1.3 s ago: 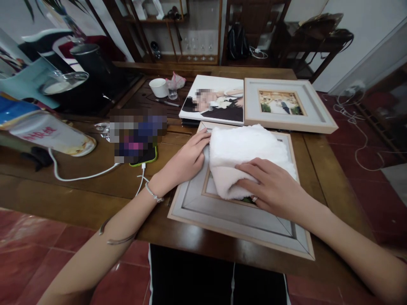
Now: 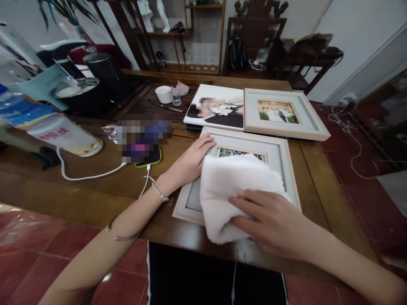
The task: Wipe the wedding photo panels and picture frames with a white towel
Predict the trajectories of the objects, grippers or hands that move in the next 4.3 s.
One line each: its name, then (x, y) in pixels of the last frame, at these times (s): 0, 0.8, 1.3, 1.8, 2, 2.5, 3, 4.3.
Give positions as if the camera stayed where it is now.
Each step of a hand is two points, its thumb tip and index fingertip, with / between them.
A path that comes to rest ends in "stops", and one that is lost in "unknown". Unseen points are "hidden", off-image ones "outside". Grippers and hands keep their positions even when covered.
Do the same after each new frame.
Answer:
white towel: (240, 195) (250, 160) (239, 208) (247, 150) (240, 200) (252, 156) (262, 180) (278, 137)
left hand: (208, 155)/(218, 144) (206, 155)/(219, 144) (204, 155)/(217, 143) (206, 151)/(216, 138) (208, 150)/(215, 136) (208, 145)/(214, 132) (215, 152)/(219, 142) (198, 153)/(215, 141)
right hand: (248, 213)/(236, 216) (261, 184)/(240, 179) (249, 239)/(223, 231) (247, 178)/(222, 167) (249, 238)/(213, 227) (234, 170)/(222, 159) (277, 208)/(243, 194) (277, 156)/(252, 154)

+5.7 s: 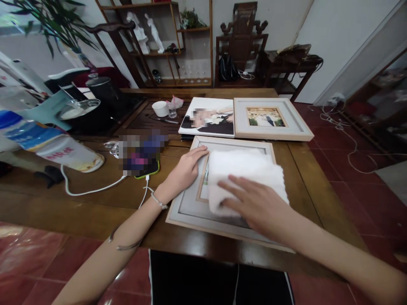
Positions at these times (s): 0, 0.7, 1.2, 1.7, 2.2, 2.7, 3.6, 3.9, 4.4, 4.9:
white towel: (245, 180) (240, 215) (242, 164) (244, 193) (246, 169) (244, 172) (252, 150) (235, 222) (228, 176) (234, 173)
left hand: (195, 161)/(211, 153) (195, 161)/(210, 152) (198, 161)/(211, 153) (194, 161)/(209, 151) (195, 161)/(210, 152) (195, 162)/(211, 152) (196, 162)/(211, 152) (197, 162)/(209, 150) (205, 163)/(211, 150) (198, 160)/(206, 143)
right hand: (248, 204)/(226, 202) (236, 248)/(225, 247) (251, 182)/(247, 189) (236, 211)/(233, 214) (242, 189)/(232, 190) (240, 199)/(228, 192) (255, 170)/(236, 164) (245, 254)/(225, 250) (255, 186)/(239, 193) (232, 200)/(223, 198)

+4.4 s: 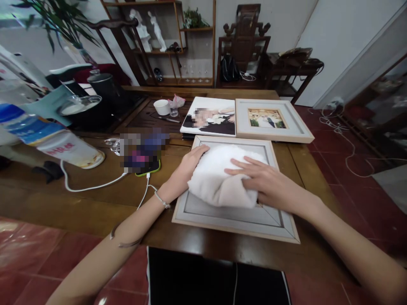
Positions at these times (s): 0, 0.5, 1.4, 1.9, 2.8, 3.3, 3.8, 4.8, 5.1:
white towel: (229, 175) (235, 173) (230, 152) (265, 158) (232, 206) (274, 143) (273, 211) (242, 184) (245, 161)
left hand: (206, 163)/(212, 150) (199, 159)/(207, 142) (199, 162)/(213, 151) (197, 160)/(211, 150) (202, 163)/(211, 150) (197, 160)/(212, 150) stops
right hand: (255, 186)/(239, 192) (232, 200)/(224, 197) (246, 168)/(222, 162) (272, 173)/(253, 168) (224, 230)/(223, 231) (273, 159)/(260, 154) (251, 231)/(243, 226) (242, 203)/(228, 200) (248, 184)/(232, 178)

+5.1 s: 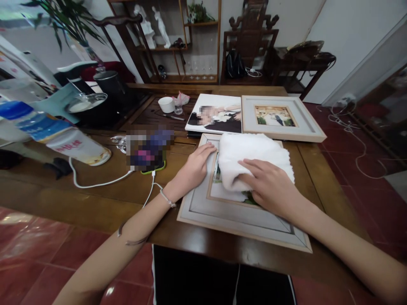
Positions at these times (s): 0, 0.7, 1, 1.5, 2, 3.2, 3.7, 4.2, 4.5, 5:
white towel: (253, 161) (252, 163) (251, 167) (255, 163) (249, 190) (253, 178) (251, 182) (251, 182) (250, 182) (249, 178)
right hand: (256, 185)/(238, 178) (254, 183)/(241, 178) (253, 188)/(241, 185) (259, 184)/(247, 181) (254, 211)/(242, 209) (248, 200)/(241, 196) (244, 205)/(238, 203) (243, 203)/(238, 203) (241, 202)/(238, 203) (246, 196)/(242, 197)

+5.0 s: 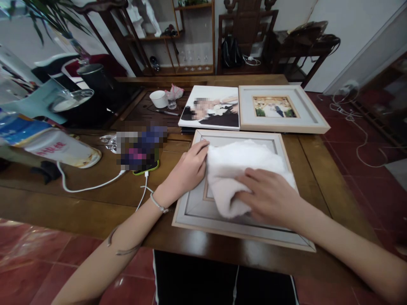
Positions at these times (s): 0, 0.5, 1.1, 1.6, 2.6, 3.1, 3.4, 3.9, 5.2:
white towel: (247, 176) (252, 208) (263, 154) (238, 214) (251, 173) (252, 171) (251, 172) (251, 172) (261, 146)
right hand: (244, 195)/(239, 196) (241, 237)/(241, 241) (260, 171)/(250, 170) (238, 230)/(245, 239) (248, 195)/(242, 195) (242, 193)/(238, 193) (242, 194)/(237, 195) (239, 190)/(239, 195) (261, 166)/(248, 164)

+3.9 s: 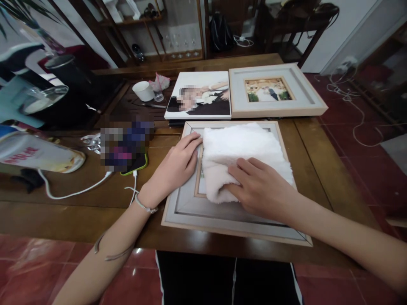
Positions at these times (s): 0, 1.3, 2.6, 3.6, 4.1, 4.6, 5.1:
white towel: (245, 163) (254, 134) (241, 204) (257, 128) (244, 207) (248, 136) (225, 196)
right hand: (233, 183)/(233, 188) (255, 156)/(241, 154) (238, 222)/(240, 230) (257, 147)/(242, 145) (235, 244)/(232, 243) (249, 158)/(232, 151) (238, 220)/(221, 218)

